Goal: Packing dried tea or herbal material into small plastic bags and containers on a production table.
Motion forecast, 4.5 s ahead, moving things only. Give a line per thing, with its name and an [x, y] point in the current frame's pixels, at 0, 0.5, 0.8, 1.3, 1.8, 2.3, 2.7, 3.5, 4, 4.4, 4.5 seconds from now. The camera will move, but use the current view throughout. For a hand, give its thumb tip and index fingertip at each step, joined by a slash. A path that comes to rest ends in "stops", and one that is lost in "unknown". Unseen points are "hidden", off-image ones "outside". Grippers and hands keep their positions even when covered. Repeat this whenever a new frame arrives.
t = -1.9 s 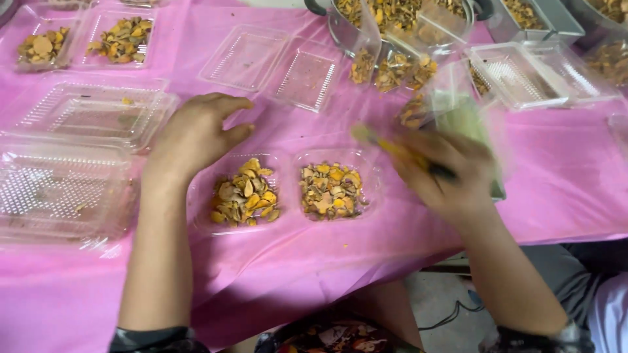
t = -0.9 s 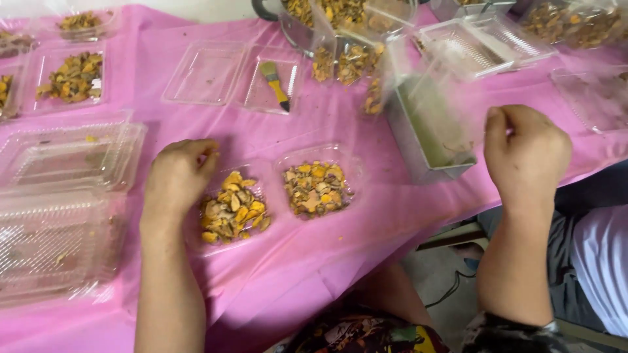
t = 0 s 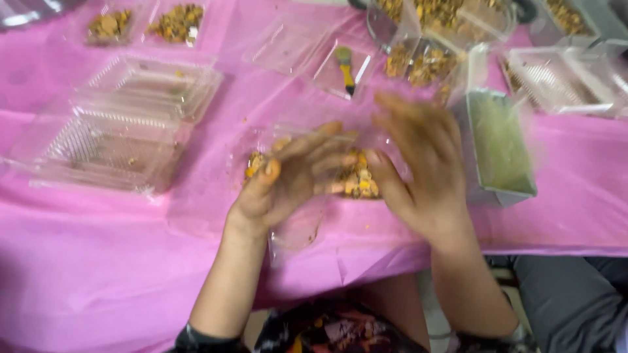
small clear zip bag: [304, 186] [302, 176] [298, 160] [286, 151] [316, 84] [345, 43] [364, 47] [378, 11] [337, 1] outside outside
left hand: [274, 163]/[338, 124] [246, 153]/[350, 114] [227, 122]/[341, 97] [263, 122]/[328, 83] outside/[393, 9] [344, 19]/[339, 39] [331, 2]/[338, 6] [348, 40]/[352, 18] [317, 27]/outside outside/[334, 11] [327, 4]/[323, 27]
right hand: [368, 152]/[369, 120] [329, 135]/[339, 90] [332, 115]/[334, 79] [313, 114]/[322, 103] [349, 26]/[351, 18] [346, 6]/[350, 9] [353, 19]/[360, 28] [370, 26]/[384, 6] [355, 18]/[348, 8] outside outside

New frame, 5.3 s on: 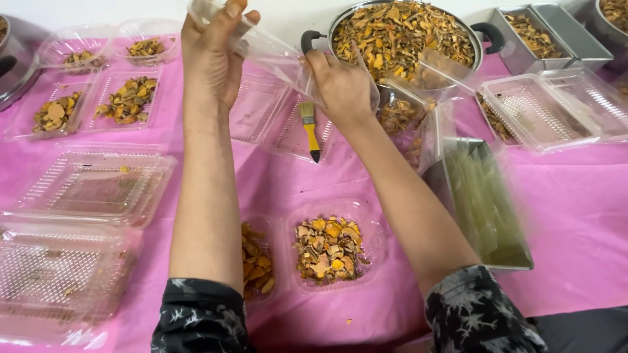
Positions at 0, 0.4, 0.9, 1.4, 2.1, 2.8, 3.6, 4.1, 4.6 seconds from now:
small clear zip bag: [257, 44] [287, 26] [306, 41] [287, 52] [296, 59] [302, 68] [250, 213] [289, 234] [304, 238]
left hand: [239, 6]/outside [325, 85]/[269, 18] [295, 85]/[292, 26] [285, 46]/[276, 34] [282, 59]/[273, 70] [307, 90]/[292, 85] [284, 263]/[232, 171] [304, 280]/[292, 205] [330, 269]/[312, 199]
right hand: [302, 63]/[312, 62] [303, 57]/[301, 52] [314, 62]/[311, 50] [303, 46]/[305, 41] [318, 47]/[330, 48] [310, 52]/[311, 31] [316, 231]/[305, 210] [332, 243]/[318, 226] [343, 238]/[328, 218]

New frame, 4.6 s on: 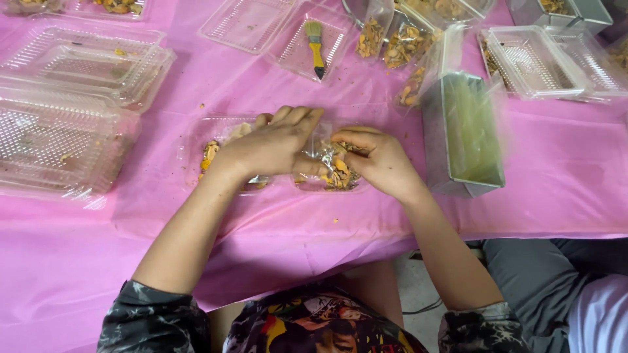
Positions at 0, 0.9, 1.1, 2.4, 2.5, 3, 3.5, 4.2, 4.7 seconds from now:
small clear zip bag: [306, 149] [317, 141] [304, 126] [266, 123] [284, 130] [315, 132] [329, 132] [336, 122] [320, 106]
portion of dried orange herbal slices: [336, 165] [333, 161] [326, 161] [326, 161] [326, 161] [341, 159] [347, 136] [343, 135] [331, 162]
left hand: [329, 177]/[317, 114] [340, 170]/[331, 100] [333, 156]/[322, 71] [290, 159]/[291, 82] [291, 176]/[295, 96] [324, 172]/[319, 108] [345, 165]/[329, 104] [349, 159]/[334, 76] [343, 141]/[314, 46]
right hand: [344, 154]/[331, 134] [344, 143]/[333, 115] [350, 124]/[336, 93] [344, 129]/[341, 92] [339, 165]/[329, 128] [346, 154]/[335, 139] [345, 130]/[358, 97] [359, 93]/[362, 63] [362, 37]/[331, 18]

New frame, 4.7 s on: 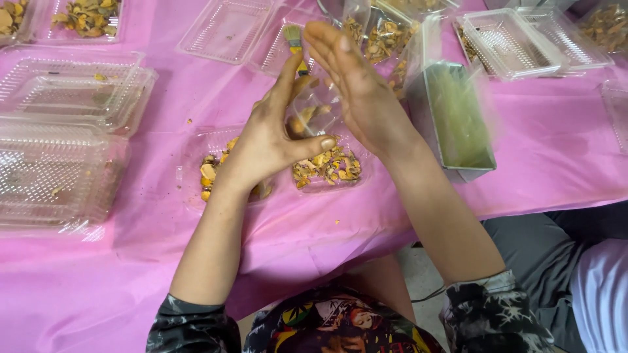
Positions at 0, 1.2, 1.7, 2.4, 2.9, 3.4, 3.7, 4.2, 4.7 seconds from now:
small clear zip bag: [309, 113] [253, 91] [288, 120] [313, 125] [306, 110] [219, 114] [248, 116] [256, 143] [261, 144]
clear two-sided clamshell container: [282, 162] [282, 162] [282, 162] [282, 162] [282, 162] [282, 162] [282, 162] [266, 138] [267, 136]
portion of dried orange herbal slices: [326, 167] [317, 160] [317, 166] [336, 115] [307, 111] [220, 129] [244, 134] [252, 148] [254, 148]
left hand: [335, 145]/[296, 54] [291, 97]/[234, 40] [308, 157]/[292, 88] [331, 155]/[315, 90] [328, 142]/[301, 71] [204, 85]/[203, 31] [257, 94]/[252, 49] [216, 82]/[287, 68] [261, 90]/[305, 100]
right hand: [344, 42]/[310, 25] [335, 167]/[303, 144] [334, 172]/[311, 165] [338, 104]/[346, 84] [340, 69]/[322, 79] [323, 180]/[299, 145] [311, 173]/[299, 164] [279, 159]/[284, 144] [331, 165]/[300, 146]

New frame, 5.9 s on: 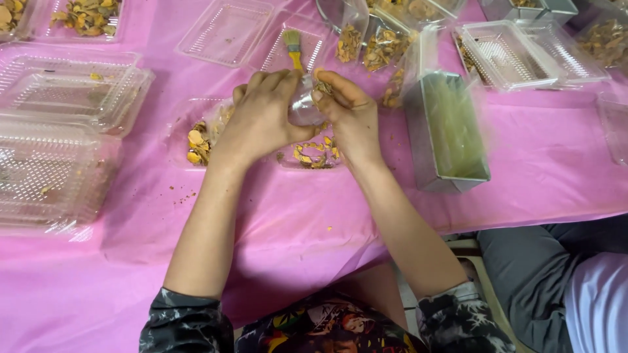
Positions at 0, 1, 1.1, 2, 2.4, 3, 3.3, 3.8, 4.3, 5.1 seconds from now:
small clear zip bag: [299, 106] [242, 69] [228, 73] [258, 137] [261, 140] [241, 119] [230, 94] [284, 86] [271, 123] [280, 138]
clear two-sided clamshell container: [267, 135] [267, 135] [267, 135] [267, 135] [267, 135] [270, 120] stops
portion of dried orange herbal slices: hidden hidden [226, 83] [259, 138] [262, 140] [241, 126] [227, 94] [284, 88] [269, 130] [278, 140]
left hand: [315, 133]/[299, 77] [270, 70]/[240, 5] [237, 54]/[230, 3] [259, 71]/[289, 90] [266, 73]/[287, 82] [210, 67]/[263, 57] [260, 101]/[219, 20] [315, 108]/[277, 38] [258, 88]/[287, 55] [285, 77]/[292, 84]

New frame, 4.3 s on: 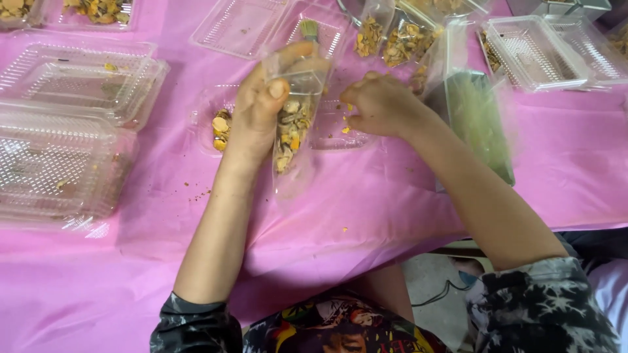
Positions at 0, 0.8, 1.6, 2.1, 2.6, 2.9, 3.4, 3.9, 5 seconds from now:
small clear zip bag: [294, 123] [299, 136] [303, 134] [305, 136] [304, 136] [308, 139] [314, 147] [289, 139] hidden
portion of dried orange herbal slices: [292, 130] [297, 138] [301, 139] [303, 139] [302, 139] [306, 144] [307, 160] [286, 146] hidden
left hand: [285, 87]/[312, 51] [310, 74]/[311, 80] [308, 79]/[317, 90] [304, 80]/[310, 92] [308, 80]/[312, 88] [319, 87]/[333, 85] [321, 132]/[356, 97] [284, 89]/[330, 80] [288, 133]/[346, 84]
right hand: [350, 120]/[345, 106] [337, 117]/[332, 110] [348, 135]/[348, 133] [362, 145]/[358, 137] [350, 140]/[363, 140] [359, 99]/[357, 93] [352, 85]/[347, 85] [351, 144]/[359, 148] [426, 193]/[431, 192]

